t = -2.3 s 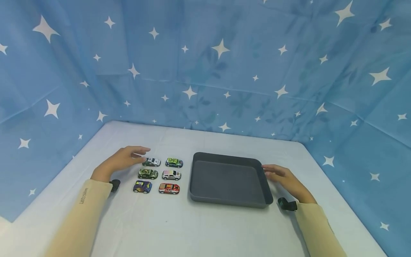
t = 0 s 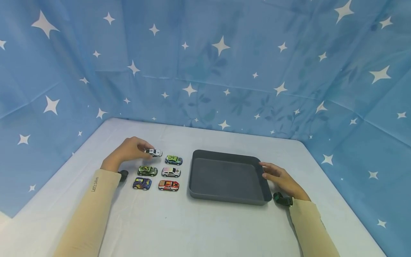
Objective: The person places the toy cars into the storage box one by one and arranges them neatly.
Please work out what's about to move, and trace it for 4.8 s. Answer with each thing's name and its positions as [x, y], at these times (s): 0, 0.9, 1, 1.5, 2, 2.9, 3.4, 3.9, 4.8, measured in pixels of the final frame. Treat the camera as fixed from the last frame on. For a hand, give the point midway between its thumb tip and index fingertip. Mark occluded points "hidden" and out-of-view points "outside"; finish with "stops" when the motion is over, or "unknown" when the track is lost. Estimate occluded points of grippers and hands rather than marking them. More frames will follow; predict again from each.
white and green toy police car: [153, 152] [164, 148] [166, 147] [175, 146] [184, 146] [196, 148] [205, 148] [216, 148] [229, 152]
left hand: [156, 154] [166, 150] [168, 149] [177, 147] [185, 148] [199, 150] [208, 149] [217, 149] [231, 153]

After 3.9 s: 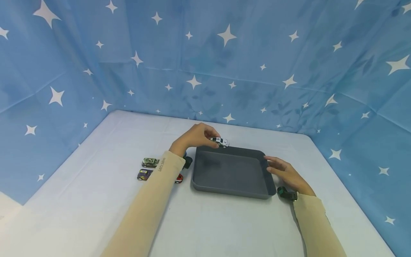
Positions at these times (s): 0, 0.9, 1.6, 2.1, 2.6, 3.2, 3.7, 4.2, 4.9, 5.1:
white and green toy police car: [220, 142] [234, 146] [241, 152] [245, 156] [245, 161] stops
left hand: [222, 143] [235, 147] [244, 154] [248, 157] [248, 162] [249, 164] [250, 157] [253, 153] [245, 148] [242, 149]

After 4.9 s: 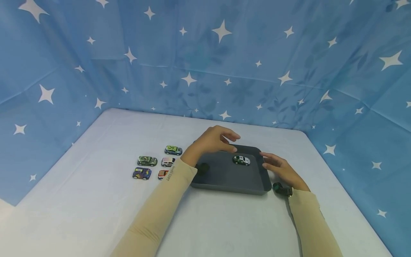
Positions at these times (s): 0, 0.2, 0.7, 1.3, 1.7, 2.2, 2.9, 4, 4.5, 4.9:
left hand: [241, 145] [238, 146] [227, 147] [213, 145] [203, 143] [189, 144] [166, 140] [154, 146] [152, 155] [151, 160]

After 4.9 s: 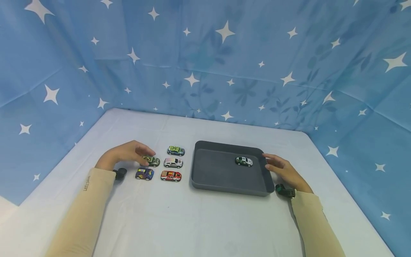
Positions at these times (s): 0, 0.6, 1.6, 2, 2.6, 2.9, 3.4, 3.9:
green camouflage toy car: [150, 161] [150, 162] [151, 156] [152, 152] [157, 148] [161, 148] [170, 150] [181, 151]
left hand: [154, 160] [153, 163] [154, 158] [155, 154] [160, 149] [164, 150] [172, 152] [183, 152]

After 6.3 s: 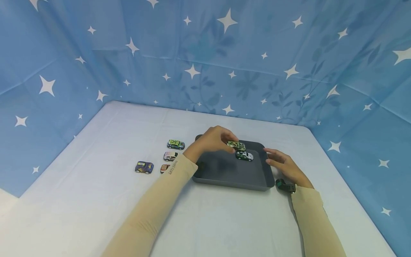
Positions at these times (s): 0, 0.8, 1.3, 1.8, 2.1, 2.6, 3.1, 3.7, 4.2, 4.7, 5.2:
green camouflage toy car: [236, 146] [243, 153] [244, 158] [246, 162] stops
left hand: [240, 148] [247, 154] [249, 159] [249, 162] [249, 163] [251, 162] [251, 151] [240, 150] [230, 150] [216, 151] [196, 153]

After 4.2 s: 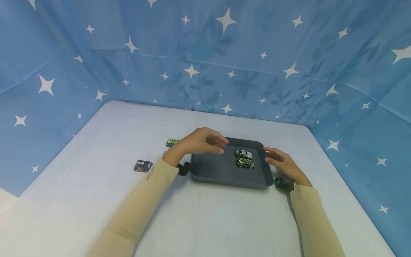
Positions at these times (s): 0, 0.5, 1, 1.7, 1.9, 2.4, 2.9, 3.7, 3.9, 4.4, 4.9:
blue and yellow toy car: [143, 166] [143, 166] [143, 166] [143, 166] [143, 166] [143, 166] [143, 166] [143, 167] [143, 166] [144, 164] [146, 156]
left hand: [228, 149] [214, 150] [195, 152] [173, 150] [169, 150] [159, 150] [151, 162] [146, 168] [147, 168] [149, 165] [151, 159]

